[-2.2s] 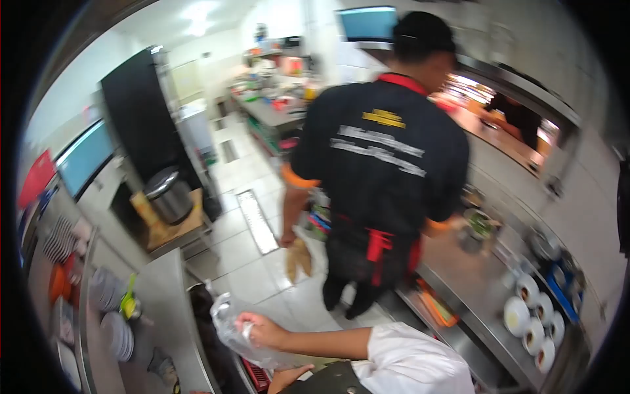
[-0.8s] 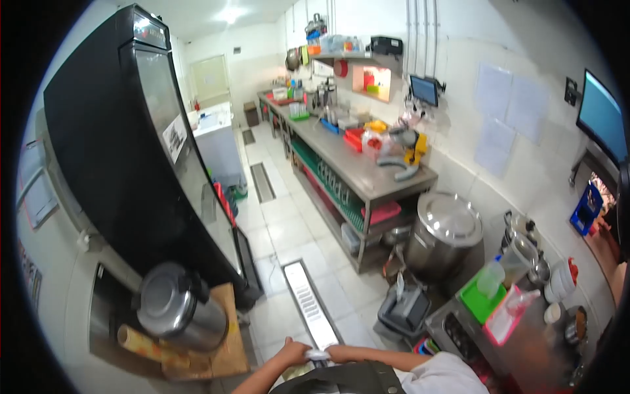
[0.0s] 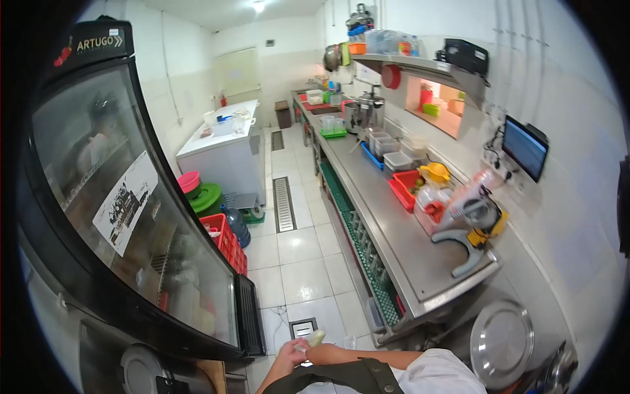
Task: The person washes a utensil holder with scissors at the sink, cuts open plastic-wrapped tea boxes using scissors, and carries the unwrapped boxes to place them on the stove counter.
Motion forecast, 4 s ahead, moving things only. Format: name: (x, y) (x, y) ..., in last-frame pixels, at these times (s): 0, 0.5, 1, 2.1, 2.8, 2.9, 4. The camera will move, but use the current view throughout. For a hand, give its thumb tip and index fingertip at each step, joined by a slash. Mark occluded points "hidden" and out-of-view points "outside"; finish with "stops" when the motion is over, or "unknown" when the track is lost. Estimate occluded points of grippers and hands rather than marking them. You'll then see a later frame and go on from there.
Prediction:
clear plastic bag of pale green vegetable: (311, 342) (299, 231) (344, 203) (377, 198) (365, 202) (355, 195) (206, 369)
left hand: (301, 336)/(303, 338) (294, 234)/(286, 239) (332, 192)/(341, 185) (377, 187)/(377, 178) (362, 195)/(363, 192) (355, 196)/(356, 189) (198, 375)/(193, 376)
right hand: (314, 361)/(307, 355) (309, 249)/(303, 254) (343, 185)/(342, 187) (381, 188)/(380, 185) (366, 196)/(367, 196) (357, 191)/(360, 190) (166, 318)/(158, 318)

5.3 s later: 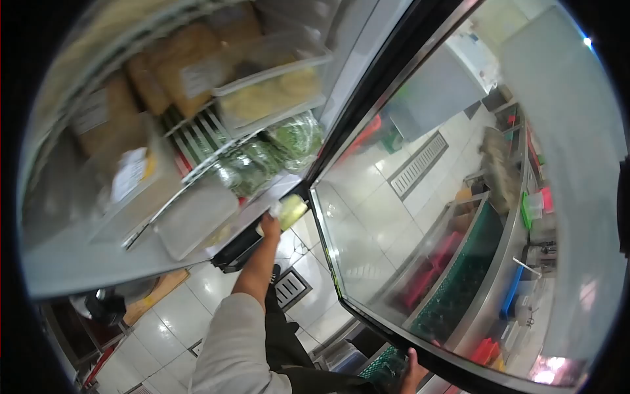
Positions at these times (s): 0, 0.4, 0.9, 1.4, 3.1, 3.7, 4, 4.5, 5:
clear plastic bag of pale green vegetable: (287, 211) (279, 196) (272, 183) (272, 183) hidden hidden hidden hidden hidden
glass fridge door with black frame: (443, 197) (423, 198) (418, 232) outside hidden hidden hidden hidden (533, 215)
orange plastic basket of sachets: hidden hidden hidden hidden (613, 202) (611, 215) (611, 215) (600, 200) (560, 222)
left hand: (272, 210)/(270, 208) (271, 203)/(269, 190) (274, 330)/(270, 325) (301, 382)/(291, 362) (466, 152)/(461, 147) (503, 160)/(501, 160) (524, 159)/(523, 160) (593, 177)/(595, 186) (557, 213)/(553, 219)
right hand: (411, 352)/(437, 344) (427, 338)/(435, 334) (406, 359)/(429, 346) outside (564, 189)/(569, 188) (613, 218)/(618, 222) (618, 208)/(617, 217) (609, 181)/(607, 186) (565, 205)/(565, 205)

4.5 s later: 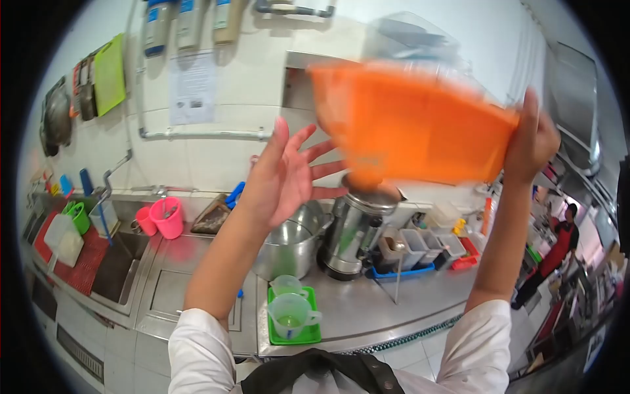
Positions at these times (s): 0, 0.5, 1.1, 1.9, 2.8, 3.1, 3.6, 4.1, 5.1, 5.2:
orange plastic basket of sachets: (413, 126) (455, 305) (448, 302) (449, 290) stops
plastic-wrapped pack of tea boxes: hidden (466, 295) (466, 295) (499, 247) (512, 257) (508, 267) (506, 271) (505, 269) (511, 279) (509, 280)
left hand: (270, 129)/(323, 132) (416, 313)/(418, 310) (436, 304)/(433, 299) (452, 291)/(444, 280) (503, 265)/(497, 266) (498, 274)/(494, 277) (496, 268)/(495, 271) (488, 264)/(488, 268) (508, 280)/(503, 280) (508, 279)/(503, 280)
right hand: (526, 101)/(513, 128) (476, 325)/(484, 328) (471, 315)/(474, 318) (493, 271)/(488, 265) (504, 267)/(498, 269) (502, 272)/(497, 275) (498, 273)/(495, 273) (506, 267)/(499, 269) (508, 285)/(504, 285) (507, 285)/(503, 287)

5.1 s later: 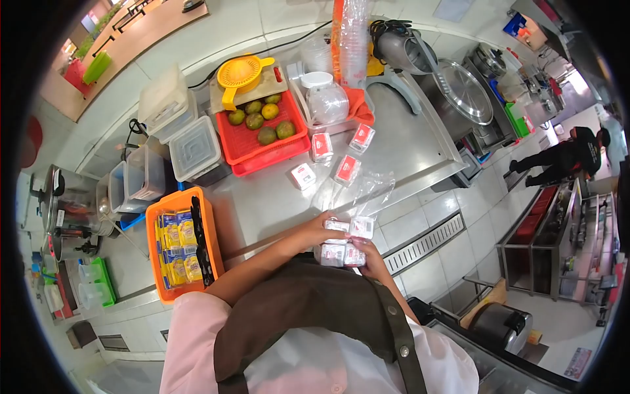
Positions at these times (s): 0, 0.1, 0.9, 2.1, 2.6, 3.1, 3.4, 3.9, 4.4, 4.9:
orange plastic basket of sachets: (184, 243) (184, 243) (184, 243) (184, 243) (183, 247) (192, 242) (216, 257) (159, 296) hidden hidden
plastic-wrapped pack of tea boxes: (345, 241) (343, 240) (288, 236) (178, 248) (194, 250) (199, 241) (199, 241) (199, 241) (199, 241) hidden
small red and white tea box: (361, 228) (360, 224) (342, 172) stops
left hand: (345, 234)/(341, 222) (347, 231)/(343, 222) (283, 244)/(283, 221) (172, 269)/(174, 245) (178, 244)/(171, 249) (183, 279)/(181, 271) (210, 287)/(214, 275) (149, 345)/(143, 317) unknown
right hand: (352, 243)/(347, 233) (355, 238)/(349, 235) (298, 226)/(296, 192) (181, 258)/(191, 248) (206, 279)/(209, 264) (215, 268)/(216, 256) (244, 277)/(244, 265) (199, 305)/(198, 298) unknown

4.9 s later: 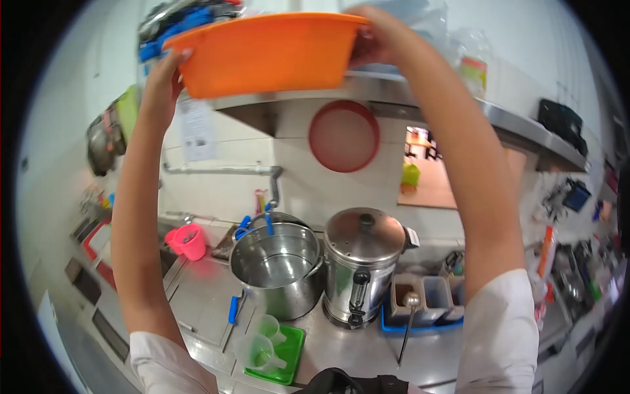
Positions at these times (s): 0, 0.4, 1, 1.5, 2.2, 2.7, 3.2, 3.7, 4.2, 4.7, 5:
orange plastic basket of sachets: (266, 55) (258, 56) (299, 48) hidden hidden hidden hidden hidden hidden hidden hidden
black power cord: hidden hidden (446, 264) (446, 264) (446, 264) (446, 264) (431, 264) (443, 246) (430, 244) (407, 263) (414, 259)
left hand: (184, 54)/(193, 52) (232, 91)/(228, 82) (280, 79)/(230, 56) (404, 362)/(399, 354) (430, 349)/(430, 346) (452, 295)/(451, 290) (425, 274)/(421, 274) (428, 237)/(431, 235) (415, 257)/(418, 254) (389, 270)/(386, 270) (397, 269)/(398, 269)
right hand: (332, 20)/(322, 38) (391, 83)/(403, 84) (466, 248)/(465, 240) (458, 257)/(457, 252) (453, 258)/(449, 253) (458, 259)/(455, 257) (493, 266)/(493, 257) (495, 282)/(495, 279) (494, 286)/(495, 284) (503, 286)/(504, 284) (505, 287)/(506, 286)

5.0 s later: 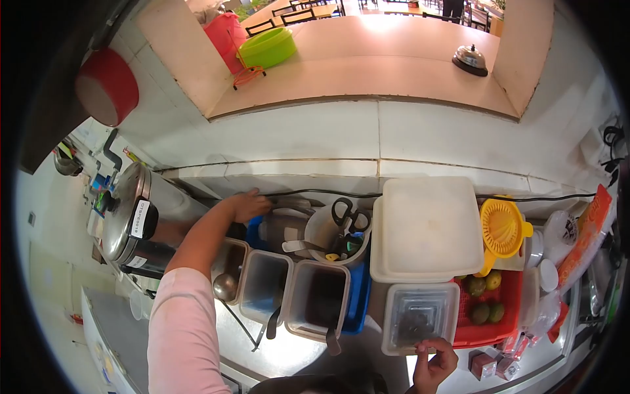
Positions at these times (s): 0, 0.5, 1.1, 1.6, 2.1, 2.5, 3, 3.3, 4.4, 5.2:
black power cord: (300, 192) (302, 199) (282, 199) (264, 210) hidden hidden hidden hidden hidden hidden
plastic utensil holder with scissors: (340, 233) (340, 233) (340, 233) (333, 233) (178, 280) (128, 376) (106, 357) (95, 313) (113, 226) (114, 222)
tap with blue handle and spout: hidden hidden hidden hidden hidden hidden (90, 222) (90, 222) (100, 210) (101, 210)
left hand: (256, 215)/(266, 211) (262, 204)/(268, 196) (275, 201)/(277, 199) (312, 221)/(308, 219) (154, 251)/(169, 251) (124, 374)/(126, 366) (106, 363)/(105, 357) (95, 320)/(94, 314) (111, 231)/(113, 224) (112, 226)/(115, 219)
right hand: (424, 345)/(427, 346) (425, 341)/(427, 341) (423, 343)/(426, 342) (419, 384)/(421, 385) outside (150, 389)/(150, 385) (93, 337)/(92, 336) (92, 285)/(91, 283) (89, 202)/(90, 204) (90, 201)/(91, 204)

